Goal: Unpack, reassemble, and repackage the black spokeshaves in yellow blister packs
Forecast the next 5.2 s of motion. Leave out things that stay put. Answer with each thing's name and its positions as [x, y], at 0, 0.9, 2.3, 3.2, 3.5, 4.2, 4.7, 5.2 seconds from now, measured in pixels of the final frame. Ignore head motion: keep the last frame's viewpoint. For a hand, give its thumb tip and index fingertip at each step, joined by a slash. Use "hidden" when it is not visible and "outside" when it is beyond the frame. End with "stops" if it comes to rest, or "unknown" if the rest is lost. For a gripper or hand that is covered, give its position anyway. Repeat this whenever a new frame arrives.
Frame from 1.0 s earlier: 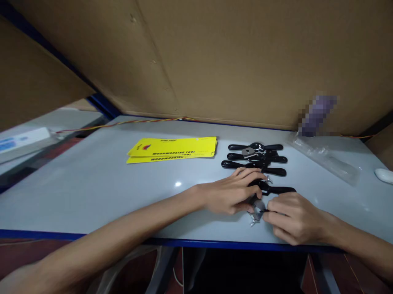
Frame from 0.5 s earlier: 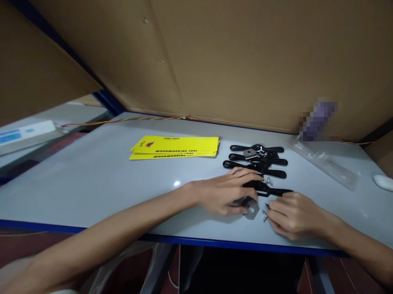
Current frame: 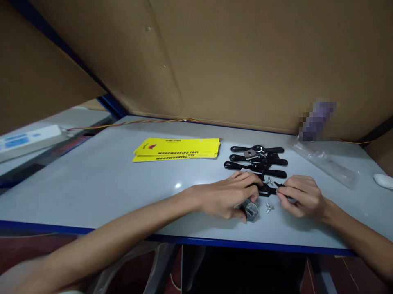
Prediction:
black spokeshave: [265, 189] [262, 189] [262, 177] [258, 166] stops
slotted steel blade: [250, 210] [268, 182] [262, 172] [258, 162] hidden hidden hidden hidden
silver wing screw: [269, 207] [269, 207] [269, 207] [269, 207] [269, 207] [266, 178] [264, 161] [261, 161]
black cap plate: [279, 185] hidden hidden hidden [257, 166] [259, 166] hidden hidden
left hand: [246, 218]/[252, 205] [261, 182]/[259, 180] [260, 169]/[259, 171] [253, 160]/[256, 151] [255, 176]/[257, 161] [260, 173]/[262, 157] [259, 172]/[259, 157] [256, 170]/[260, 158]
right hand: [279, 190]/[278, 197] [280, 177]/[270, 176] [270, 174]/[267, 174] [264, 161]/[264, 159] [263, 162]/[263, 163] [266, 183]/[269, 191] [267, 159]/[264, 164] [262, 162]/[260, 166]

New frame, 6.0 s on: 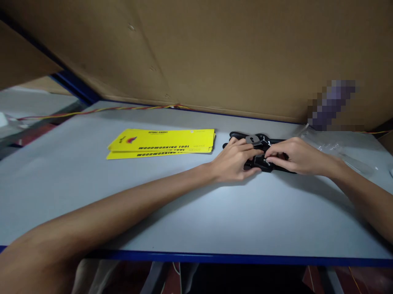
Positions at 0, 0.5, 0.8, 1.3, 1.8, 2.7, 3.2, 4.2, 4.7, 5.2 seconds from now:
left hand: [261, 169]/[262, 156] [260, 164]/[261, 156] [258, 163]/[261, 157] [259, 163]/[260, 158] [261, 170]/[262, 155] [261, 171]/[262, 155] [260, 170]/[260, 157] [249, 164]/[251, 158] [249, 160]/[246, 161] [249, 159]/[248, 157]
right hand: [267, 160]/[265, 162] [268, 159]/[266, 163] [269, 158]/[267, 162] [266, 160]/[267, 164] [268, 161]/[272, 166] [266, 164]/[273, 169] [263, 165]/[267, 164] [273, 171]/[261, 160] [270, 166]/[264, 160] [271, 167]/[261, 160]

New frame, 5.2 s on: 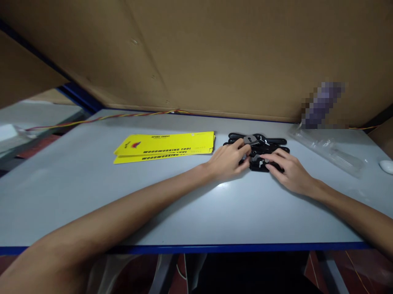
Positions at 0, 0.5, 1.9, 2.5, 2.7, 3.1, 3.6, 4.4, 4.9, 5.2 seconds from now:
left hand: [248, 157]/[247, 156] [248, 158]/[251, 159] [255, 168]/[260, 155] [255, 169]/[261, 156] [255, 169]/[260, 156] [255, 169]/[259, 156] [255, 169]/[255, 162] stops
right hand: [269, 164]/[259, 158] [272, 163]/[263, 159] [267, 169]/[258, 155] [267, 171]/[256, 168] [267, 170]/[256, 163] [267, 170]/[256, 166] [267, 171]/[262, 162] [269, 166]/[265, 164] [269, 164]/[269, 165] [269, 165]/[270, 167]

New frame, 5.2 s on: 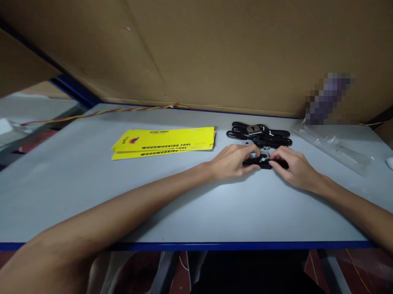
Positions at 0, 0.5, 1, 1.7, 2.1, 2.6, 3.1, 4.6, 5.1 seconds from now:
slotted steel blade: [263, 152] [263, 152] [262, 152] [262, 152] [262, 153] [263, 152] [262, 153] [256, 153] [254, 152]
left hand: [257, 166]/[257, 158] [252, 168]/[259, 154] [255, 167]/[262, 150] [255, 167]/[262, 152] [255, 166]/[262, 152] [256, 161]/[261, 152] [254, 160]/[260, 151] stops
right hand: [271, 162]/[272, 164] [271, 162]/[273, 164] [270, 163]/[264, 156] [270, 163]/[265, 161] [270, 165]/[263, 169] [274, 162]/[270, 163] [271, 160]/[272, 163] [262, 159]/[264, 160] [260, 157]/[263, 160]

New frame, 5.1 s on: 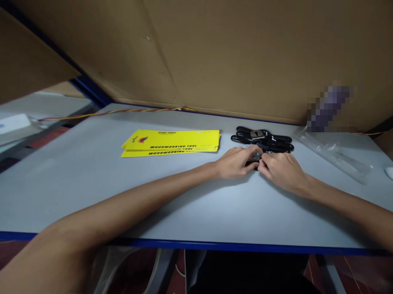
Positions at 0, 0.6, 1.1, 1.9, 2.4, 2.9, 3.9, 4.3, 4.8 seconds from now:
slotted steel blade: hidden [251, 150] [246, 143] [249, 135] [258, 137] [260, 142] stops
black cap plate: hidden hidden hidden [278, 140] [276, 128] [273, 131] [261, 147] stops
silver wing screw: hidden hidden hidden [271, 155] [271, 155] [271, 155] [270, 154] [269, 149] [267, 144]
left hand: [256, 163]/[260, 157] [247, 151]/[247, 146] [246, 148]/[243, 145] [249, 138]/[249, 130] [255, 139]/[257, 131] [255, 144]/[259, 136] [254, 142]/[256, 143] [258, 146]/[255, 138] [256, 149]/[255, 141]
right hand: [262, 161]/[264, 165] [269, 150]/[270, 150] [267, 142]/[273, 143] [268, 140]/[266, 144] [278, 128]/[277, 132] [272, 132]/[274, 129] [271, 156]/[269, 155] [274, 157]/[274, 161] [269, 143]/[264, 144]

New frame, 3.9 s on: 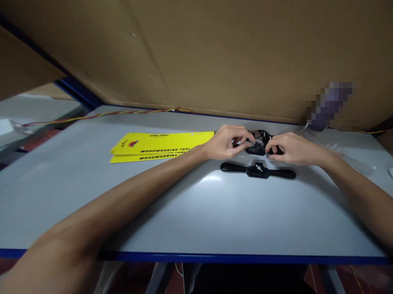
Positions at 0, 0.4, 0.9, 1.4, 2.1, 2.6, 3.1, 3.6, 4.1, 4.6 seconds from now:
silver wing screw: [268, 155] [266, 151] [264, 145] [264, 148] [260, 151] [257, 150] [259, 149] [260, 149] [258, 149] hidden
left hand: [251, 144]/[254, 144] [255, 147]/[253, 139] [254, 150]/[253, 142] [256, 151]/[252, 143] [256, 152]/[249, 151] [256, 151]/[248, 151] [254, 155]/[250, 151] [254, 155]/[259, 143] stops
right hand: [270, 157]/[267, 156] [272, 158]/[272, 162] [266, 144]/[262, 144] [265, 149]/[259, 149] [262, 151]/[257, 151] [261, 151]/[256, 151] [259, 150]/[255, 153] [261, 148]/[264, 154] [260, 152]/[259, 150] [261, 147]/[260, 152]

